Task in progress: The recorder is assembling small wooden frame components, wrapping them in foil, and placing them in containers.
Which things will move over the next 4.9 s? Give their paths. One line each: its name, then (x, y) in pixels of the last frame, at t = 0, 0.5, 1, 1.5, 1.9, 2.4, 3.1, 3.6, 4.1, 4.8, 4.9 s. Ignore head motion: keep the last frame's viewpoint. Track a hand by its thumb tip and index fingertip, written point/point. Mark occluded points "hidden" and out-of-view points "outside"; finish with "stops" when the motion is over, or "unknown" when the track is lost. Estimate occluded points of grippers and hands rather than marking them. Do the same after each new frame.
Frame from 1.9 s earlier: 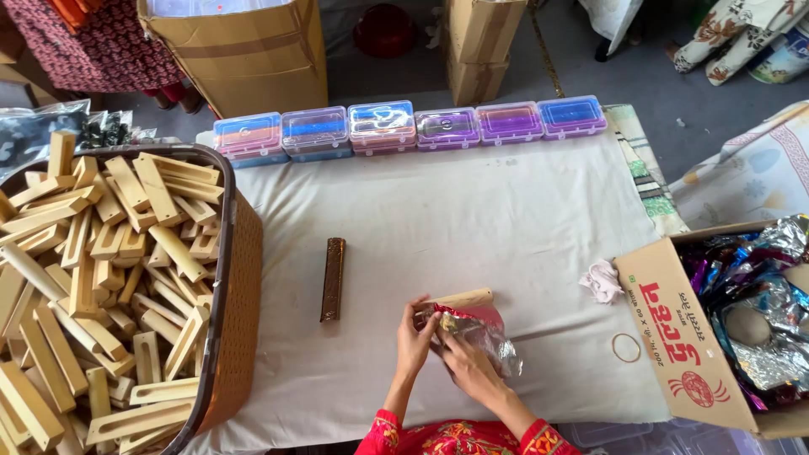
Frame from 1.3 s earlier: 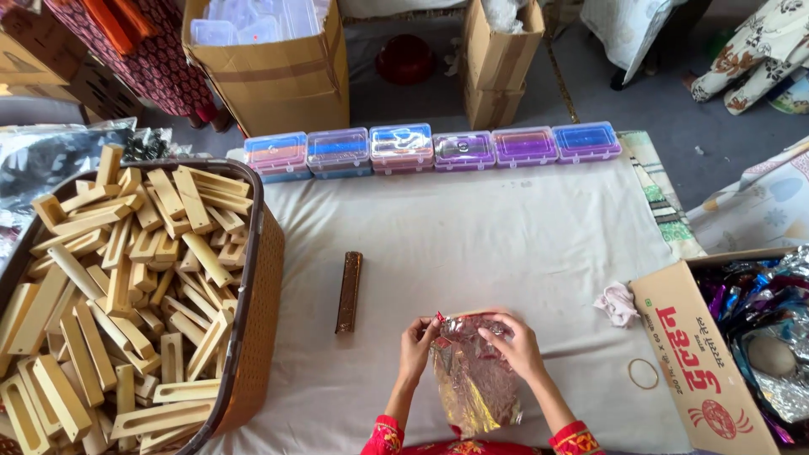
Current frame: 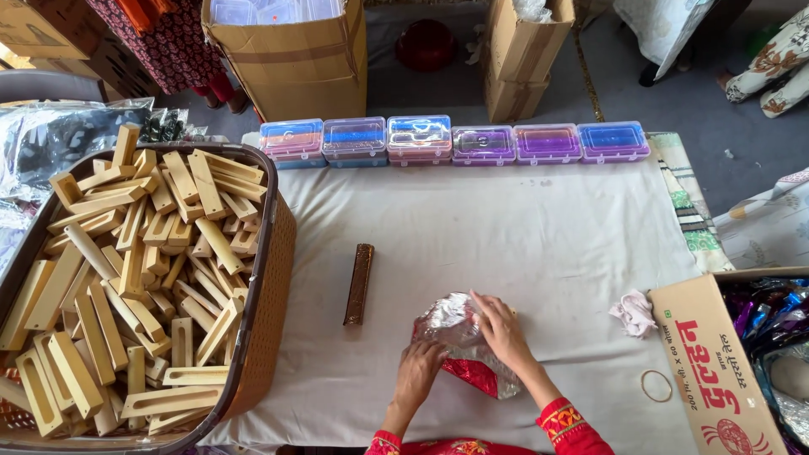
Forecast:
red and silver foil sheet: (463, 344) (461, 359) (467, 345) (476, 320) (484, 311) (473, 328) (500, 346) (502, 342) (496, 338) (489, 320) (484, 328)
slotted wooden frame piece: hidden (472, 319) (479, 334) (482, 358) (476, 359) (482, 350) hidden hidden hidden hidden hidden
left hand: (446, 356)/(443, 343) (440, 361)/(429, 337) (448, 350)/(455, 317) (454, 350)/(470, 309) (466, 341)/(474, 324) (466, 363)/(470, 344) (460, 382)/(469, 371) (462, 361)/(463, 353) (455, 344)/(454, 341) (478, 359)/(477, 336) (476, 356)/(477, 335)
right hand: (477, 318)/(472, 290) (483, 329)/(474, 308) (485, 354)/(483, 326) (495, 368)/(485, 344) (492, 365)/(481, 343) (491, 360)/(487, 339) (511, 358)/(505, 344) (508, 351)/(506, 347) (495, 344)/(497, 337) (492, 339)/(492, 334) (492, 336)/(493, 328)

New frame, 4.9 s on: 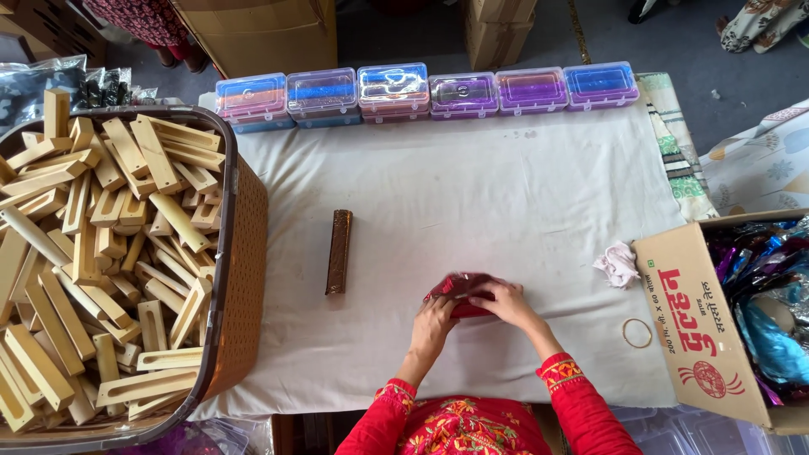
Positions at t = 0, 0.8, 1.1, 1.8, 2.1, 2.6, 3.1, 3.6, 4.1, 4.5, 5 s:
left hand: (456, 320)/(457, 300) (450, 315)/(449, 294) (449, 316)/(431, 296) (439, 303)/(432, 296) (435, 307)/(431, 290) (434, 301)/(428, 290) (425, 293)/(428, 284) (430, 299)/(437, 288) (431, 296)/(438, 285) stops
right hand: (472, 299)/(473, 291) (476, 314)/(472, 292) (476, 314)/(473, 293) (475, 305)/(482, 283) (475, 297)/(488, 288) (476, 299)/(487, 278) (474, 296)/(497, 264) (469, 305)/(479, 252) (476, 295)/(467, 285) (466, 299)/(466, 282) (467, 287)/(461, 277)

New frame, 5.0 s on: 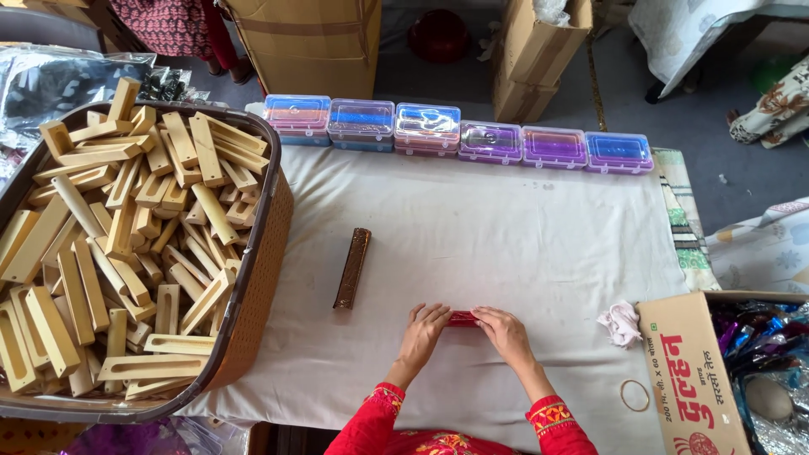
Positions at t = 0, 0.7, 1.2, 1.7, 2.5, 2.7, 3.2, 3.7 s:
red and silver foil sheet: (463, 318) (469, 313) (479, 308) (369, 348) (377, 268) stops
left hand: (440, 324)/(449, 309) (447, 322)/(452, 305) (453, 327)/(455, 309) (362, 376)/(349, 360) (385, 292)/(371, 281) (375, 290)/(363, 282) (367, 287)/(336, 275) (375, 291)/(338, 276)
right hand: (478, 321)/(473, 310) (479, 320)/(477, 304) (488, 311)/(489, 293) (480, 312)/(486, 293) (488, 324)/(494, 306) stops

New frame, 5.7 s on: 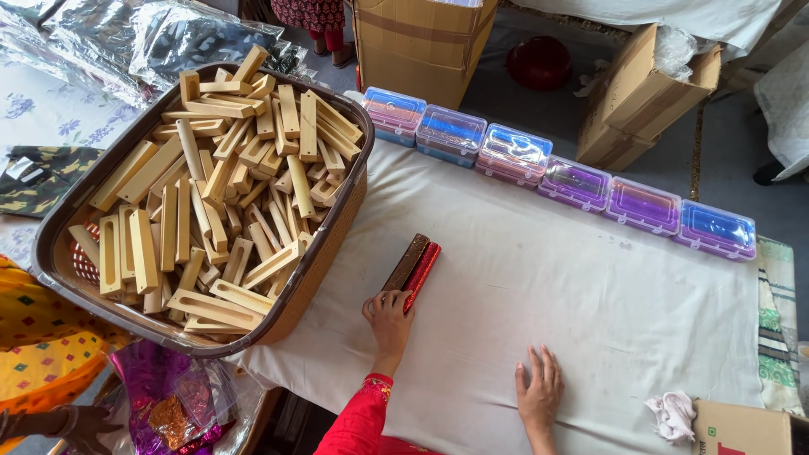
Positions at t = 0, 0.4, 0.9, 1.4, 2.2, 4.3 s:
small pale pink cloth: (673, 415) (673, 415) (673, 415) (673, 415) (666, 387) (574, 375)
left hand: (413, 305)/(408, 292) (412, 305)/(404, 289) (415, 308)/(406, 292) (486, 367)/(474, 325) (497, 387)/(492, 342) (403, 296)/(390, 278)
right hand: (520, 364)/(532, 347) (520, 365)/(532, 347) (519, 364)/(531, 346) (518, 360)/(531, 343) (653, 386)/(659, 377) (564, 374)/(568, 360)

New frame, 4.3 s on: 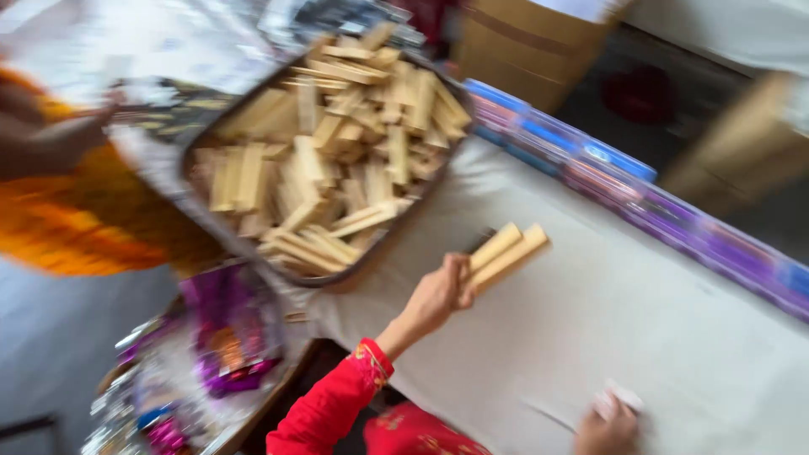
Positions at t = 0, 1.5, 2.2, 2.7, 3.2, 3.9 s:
small pale pink cloth: (617, 401) (634, 397) (585, 378) (590, 373) (540, 376) (541, 384)
slotted wooden frame piece: (506, 260) (553, 361) (551, 369) (552, 377) (559, 374) (557, 369)
slotted wooden frame piece: (490, 250) (538, 336) stops
left hand: (464, 278)/(456, 258) (520, 366)/(520, 346) (518, 373)/(518, 361) (520, 366)/(523, 368) (525, 366)/(522, 370) (524, 370)/(521, 363)
right hand: (599, 401)/(607, 388) (620, 412)/(631, 394) (562, 390)/(567, 368) (565, 391)/(569, 361) (517, 394)/(531, 366) (498, 405)/(533, 378)

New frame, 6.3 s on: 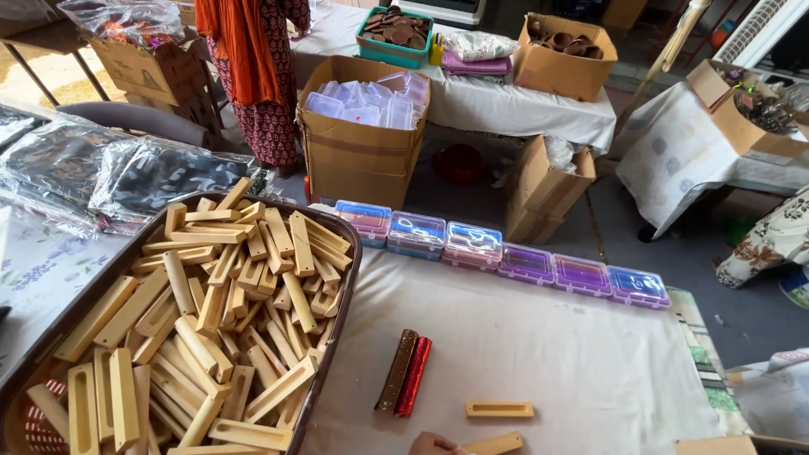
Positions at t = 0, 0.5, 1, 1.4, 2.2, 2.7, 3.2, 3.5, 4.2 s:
small pale pink cloth: hidden outside outside outside (499, 441) (505, 436) outside (464, 430) (514, 424)
slotted wooden frame piece: (488, 446) (488, 447) (486, 438) (486, 442) (483, 431) (477, 432) (485, 424) (492, 423) (480, 435)
left hand: (464, 448)/(450, 449) outside (456, 448)/(453, 444) (452, 442)/(450, 442) (455, 433)/(455, 436) (454, 434)/(455, 435) (454, 430)/(460, 421) (456, 442)/(455, 427) (460, 447)/(461, 432)

